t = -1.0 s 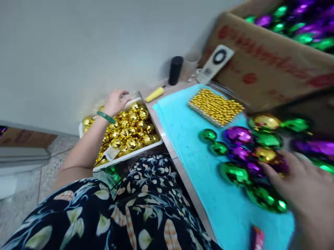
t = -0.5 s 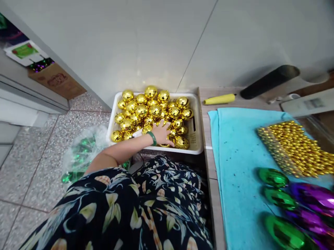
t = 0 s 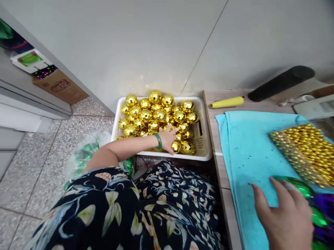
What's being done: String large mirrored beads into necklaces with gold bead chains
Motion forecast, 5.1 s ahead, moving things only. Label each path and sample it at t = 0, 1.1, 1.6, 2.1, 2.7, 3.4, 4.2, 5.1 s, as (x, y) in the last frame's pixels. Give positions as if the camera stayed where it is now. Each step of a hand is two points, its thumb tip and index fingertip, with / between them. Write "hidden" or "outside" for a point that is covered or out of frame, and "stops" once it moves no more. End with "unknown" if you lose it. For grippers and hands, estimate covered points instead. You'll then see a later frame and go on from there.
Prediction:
large gold mirrored bead: (176, 147) (309, 171) (303, 171) stops
left hand: (172, 155)/(174, 140) (295, 195)/(318, 191) outside outside outside outside outside outside

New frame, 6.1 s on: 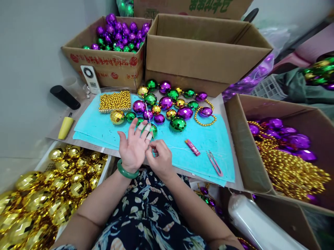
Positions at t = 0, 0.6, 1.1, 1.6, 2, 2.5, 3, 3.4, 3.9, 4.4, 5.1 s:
long needle with white thread: (149, 119) (153, 120) (160, 113) (163, 110) (153, 113) (161, 111) (161, 112) (158, 111) (160, 112) (199, 104) (197, 107)
left hand: (120, 127)/(139, 117) (115, 134)/(136, 119) (116, 133)/(139, 118) (129, 153)/(139, 119) (124, 139)/(143, 119) (120, 126)/(143, 117) (120, 129)/(139, 113) (125, 135)/(143, 117) (144, 136)/(148, 120) (161, 136)/(164, 132) (164, 137)/(163, 128)
right hand: (152, 146)/(149, 149) (151, 145)/(148, 148) (155, 138)/(152, 140) (153, 138)/(150, 137) (153, 138)/(149, 141) (155, 135)/(152, 137) (154, 136)/(150, 136) (155, 137)/(150, 137) (157, 138)/(151, 135) (179, 130)/(178, 131) (178, 133)/(177, 135)

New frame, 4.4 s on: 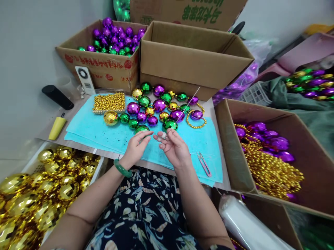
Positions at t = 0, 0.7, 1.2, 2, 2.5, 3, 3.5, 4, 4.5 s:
long needle with white thread: (187, 107) (185, 110) (197, 109) (166, 128) (157, 130) (153, 132) (161, 127) (172, 125) (170, 131)
small gold spacer bead: hidden hidden hidden hidden (139, 109) (140, 116) (168, 136) (179, 140) (179, 144)
purple mirrored bead: (152, 121) (152, 121) (152, 121) (152, 121) (152, 121) (152, 121) (152, 121) (155, 122) (151, 110)
left hand: (152, 137)/(155, 133) (155, 138)/(155, 129) (160, 142)/(160, 147) (121, 108)/(120, 107) (139, 105)/(142, 105) (136, 112)/(139, 111) (151, 116)/(153, 114) (155, 128)/(160, 120) (153, 110)/(151, 104)
right hand: (168, 131)/(168, 132) (167, 134)/(167, 136) (176, 130)/(174, 131) (170, 137)/(168, 138) (170, 144)/(166, 143) (167, 148)/(164, 148) (173, 143)/(170, 142) (182, 142)/(178, 142) (183, 147)/(179, 147)

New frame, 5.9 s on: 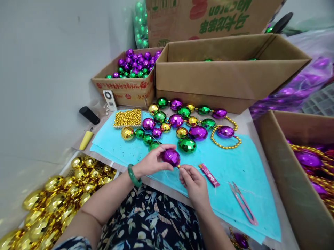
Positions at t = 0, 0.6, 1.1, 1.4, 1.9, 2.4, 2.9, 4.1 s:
long needle with white thread: (179, 167) (163, 144) (156, 141) (154, 143) (162, 149) (170, 147) (162, 150) (157, 151)
small gold spacer bead: (178, 167) (182, 163) (177, 165) (176, 167) (175, 168) (186, 172) (183, 173) (175, 173)
purple mirrored bead: (171, 158) (174, 155) (168, 155) (166, 157) (168, 158) (180, 162) (175, 164) (166, 163)
small gold spacer bead: hidden hidden (146, 130) (145, 132) (162, 148) (174, 153) (167, 155) (160, 154)
left hand: (172, 162)/(173, 144) (138, 116)/(136, 117) (144, 130)/(147, 126) (144, 132)/(145, 129) (160, 148)/(160, 145) (152, 140)/(154, 137) (146, 132)/(146, 132) (155, 148)/(145, 140)
right hand: (181, 168)/(180, 169) (184, 164)/(183, 166) (180, 167)/(178, 168) (179, 170)/(177, 170) (177, 170)/(177, 172) (187, 173)/(187, 175) (184, 175)/(184, 176) (176, 175)/(176, 177)

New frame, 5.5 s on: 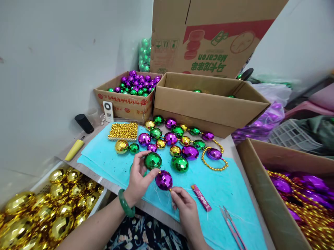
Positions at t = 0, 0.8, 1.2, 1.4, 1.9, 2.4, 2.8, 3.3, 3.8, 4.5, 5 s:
long needle with white thread: (158, 170) (157, 168) (156, 167) (156, 166) (154, 159) (161, 169) (160, 167) (171, 176) (162, 172) (151, 163) (168, 137)
purple mirrored bead: (164, 181) (165, 182) (162, 181) (162, 177) (172, 178) stops
small gold spacer bead: (159, 172) (158, 169) (157, 168) (156, 167) (153, 158) hidden hidden hidden hidden hidden hidden
green mirrored bead: (153, 161) (155, 163) (152, 162) (148, 157) (144, 149) (143, 151) (144, 150) (163, 166) (158, 170) (159, 176) (159, 176)
left hand: (158, 167)/(149, 154) (158, 172)/(148, 156) (155, 167)/(145, 155) (149, 158)/(144, 152) (144, 148)/(141, 148) (143, 148)/(141, 148) (143, 147)/(141, 147) (164, 181)/(157, 157) (154, 164)/(157, 165) (146, 148)/(150, 148) (134, 134)/(135, 133)
right hand: (171, 190)/(170, 192) (169, 191)/(169, 192) (166, 191)/(166, 193) (169, 187)/(170, 189) (183, 178)/(183, 170) (168, 173)/(167, 166) (170, 175)/(168, 175) (168, 179)/(166, 181) (169, 176)/(170, 168) (159, 172)/(159, 173) (175, 162)/(175, 162)

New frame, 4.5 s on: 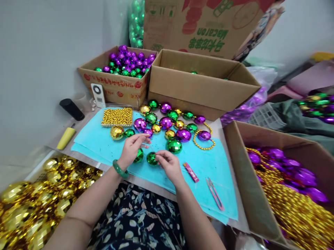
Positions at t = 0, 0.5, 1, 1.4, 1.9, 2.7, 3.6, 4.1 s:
long needle with white thread: (149, 147) (166, 121) (157, 136) (152, 138) (155, 139) (166, 142) (159, 143) (159, 146)
small gold spacer bead: hidden hidden (127, 110) (138, 116) (142, 118) (170, 154) (167, 159) (167, 160)
medium gold mirrored bead: (156, 128) (156, 128) (156, 128) (156, 128) (156, 128) (159, 127) (152, 127) (146, 127)
left hand: (143, 133)/(147, 133) (129, 120)/(130, 119) (129, 115)/(130, 113) (137, 115)/(140, 114) (141, 116)/(144, 116) (162, 133)/(158, 125) unknown
right hand: (157, 155)/(156, 155) (173, 145)/(172, 145) (164, 153)/(164, 154) (162, 154)/(160, 153) (165, 156)/(163, 155) (172, 156)/(170, 157) (169, 162)/(168, 162) (168, 163)/(166, 163)

